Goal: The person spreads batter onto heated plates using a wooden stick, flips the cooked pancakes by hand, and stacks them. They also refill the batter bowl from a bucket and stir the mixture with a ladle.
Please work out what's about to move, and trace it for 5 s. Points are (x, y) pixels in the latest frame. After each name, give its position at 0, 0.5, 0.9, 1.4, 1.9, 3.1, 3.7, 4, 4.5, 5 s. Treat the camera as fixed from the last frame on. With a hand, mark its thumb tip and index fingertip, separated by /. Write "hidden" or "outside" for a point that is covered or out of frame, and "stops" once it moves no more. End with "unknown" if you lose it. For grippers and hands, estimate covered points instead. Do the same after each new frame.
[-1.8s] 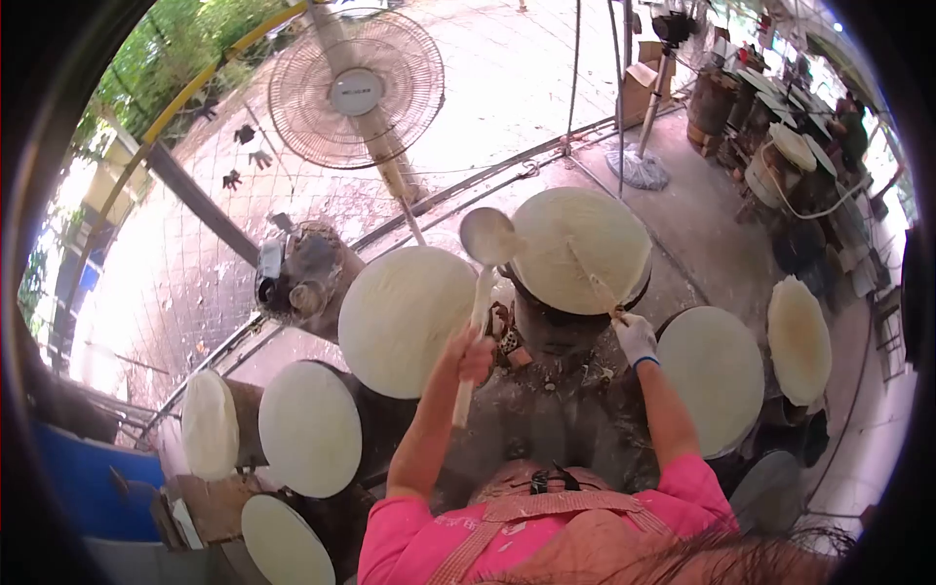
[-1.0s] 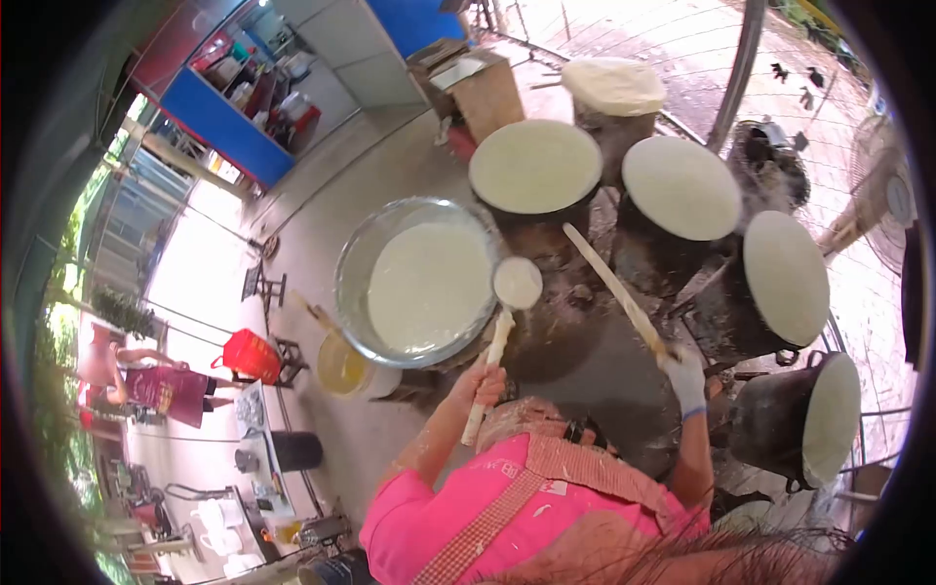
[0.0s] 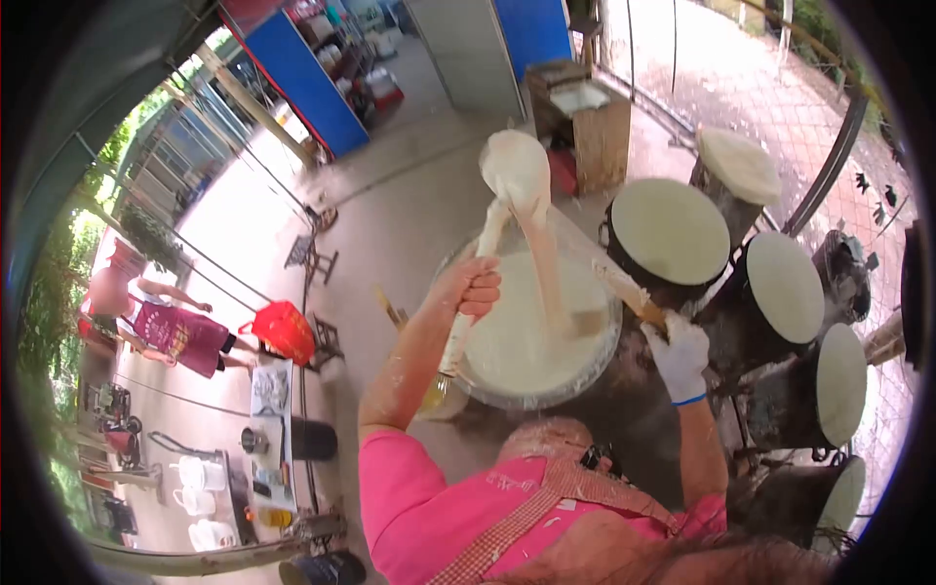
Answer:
metal ladle with wooden handle: (493, 234) (399, 88) (486, 313) (606, 266) outside outside outside outside outside outside
long flat wooden stick: (607, 273) (566, 107) (575, 324) (657, 350) outside outside outside outside outside outside
left hand: (493, 261)/(486, 258) (410, 142)/(403, 121) (481, 321)/(471, 329) (583, 303)/(563, 305) (674, 580)/(675, 572) outside outside outside (656, 582)/(662, 581) (650, 584)/(658, 582)
right hand: (648, 326)/(667, 317) (655, 204)/(670, 183) (614, 371)/(628, 370) (657, 429)/(666, 426) outside outside outside outside outside outside

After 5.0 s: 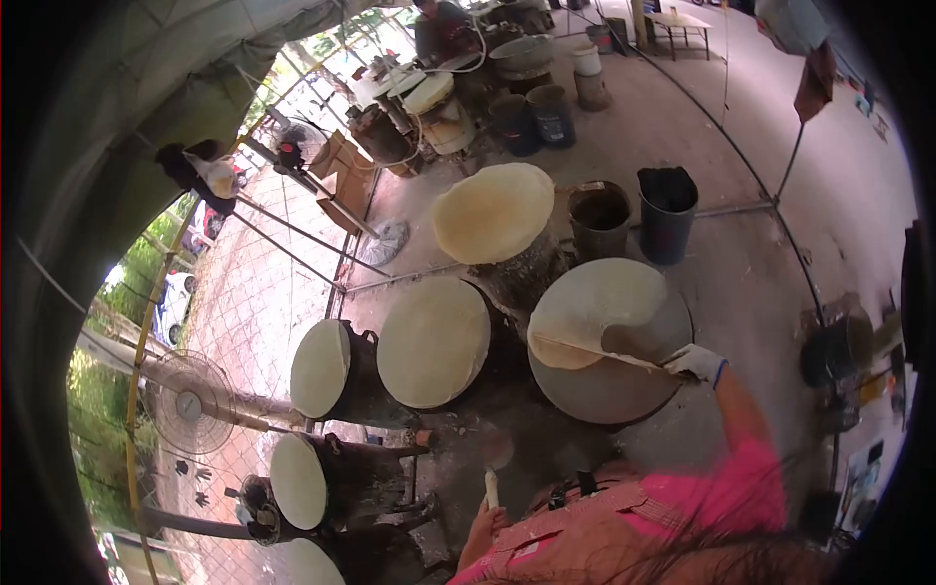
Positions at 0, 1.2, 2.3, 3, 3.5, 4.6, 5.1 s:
metal ladle with wooden handle: (491, 484) (478, 521) (443, 528) (471, 512) (503, 505) (479, 476) (547, 403)
long flat wooden stick: (607, 355) (599, 373) (628, 418) (635, 424) (673, 323) (640, 366) (669, 404)
left hand: (504, 510)/(497, 498) (483, 533)/(477, 544) (442, 548)/(434, 557) (464, 528)/(456, 540) (501, 520)/(489, 530) (472, 492)/(465, 502) (560, 418)/(551, 407)
right hand: (670, 366)/(663, 360) (668, 362)/(661, 358) (632, 470)/(636, 470) (648, 469)/(654, 468) (687, 369)/(692, 365) (663, 403)/(668, 402) (673, 456)/(677, 455)

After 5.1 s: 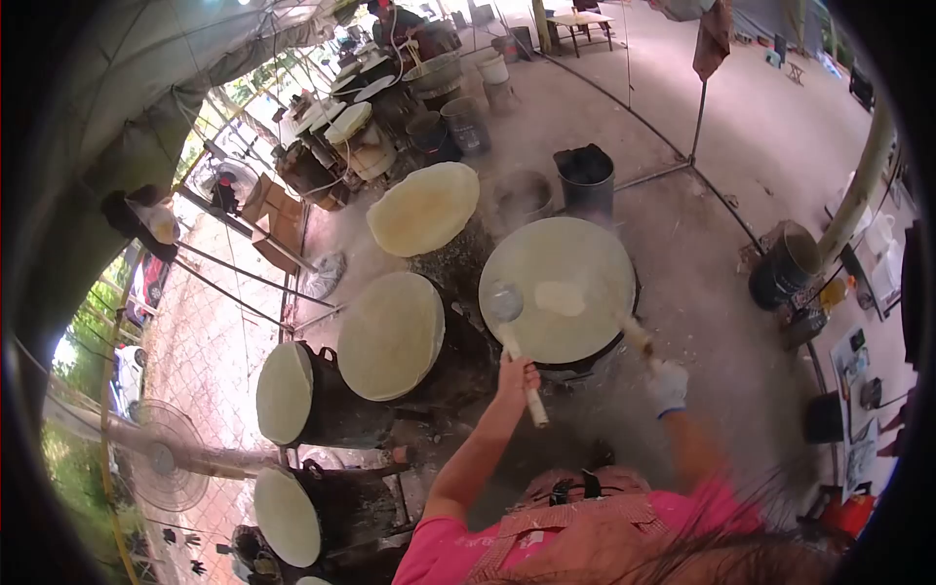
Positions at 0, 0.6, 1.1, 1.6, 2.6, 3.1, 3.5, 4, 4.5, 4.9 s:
metal ladle with wooden handle: (513, 348) (469, 435) (434, 564) outside outside outside outside outside outside outside
long flat wooden stick: (629, 325) (503, 367) (355, 473) (265, 466) (208, 532) outside outside outside outside outside
large thin round pancake: (288, 516) (288, 516) (288, 516) (288, 516) (261, 539) (255, 584) outside outside outside outside
left hand: (530, 358)/(518, 352) (471, 440)/(469, 459) (443, 563)/(442, 560) outside outside outside outside outside outside outside
right hand: (651, 371)/(654, 370) (571, 419)/(573, 405) (399, 462)/(402, 454) (304, 474)/(308, 466) (230, 506)/(231, 500) (211, 583)/(206, 577) outside outside outside outside

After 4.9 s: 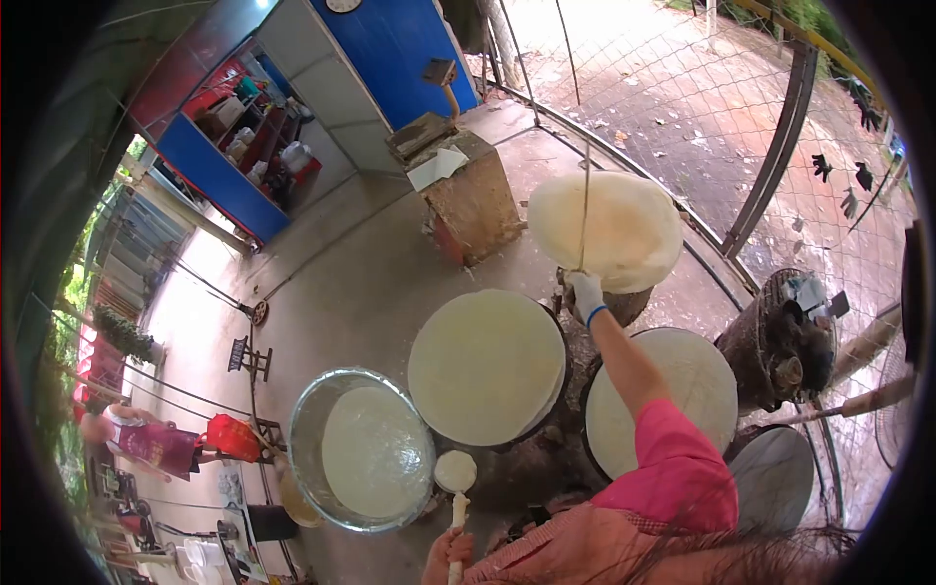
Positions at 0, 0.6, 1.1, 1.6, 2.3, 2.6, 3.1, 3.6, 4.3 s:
metal ladle with wooden handle: (459, 512) (456, 519) (444, 513) (380, 531) (385, 552) (366, 546) (368, 507) (295, 511) (194, 459)
long flat wooden stick: (585, 212) (627, 235) (597, 279) (355, 453) (517, 496) (447, 485) (382, 502) (359, 509) (266, 426)
left hand: (458, 530)/(452, 543) (456, 528)/(450, 541) (445, 532)/(440, 545) (381, 546)/(375, 554) (385, 562)/(379, 573) (366, 556)/(363, 568) (373, 515)/(377, 514) (299, 515)/(301, 520) (214, 486)/(214, 487)
right hand: (567, 272)/(566, 277) (576, 262)/(573, 263) (566, 329)/(562, 325) (342, 540)/(339, 521) (533, 568)/(534, 565) (492, 535)/(506, 519) (413, 521)/(425, 514) (395, 545)/(406, 536) (337, 487)/(341, 470)

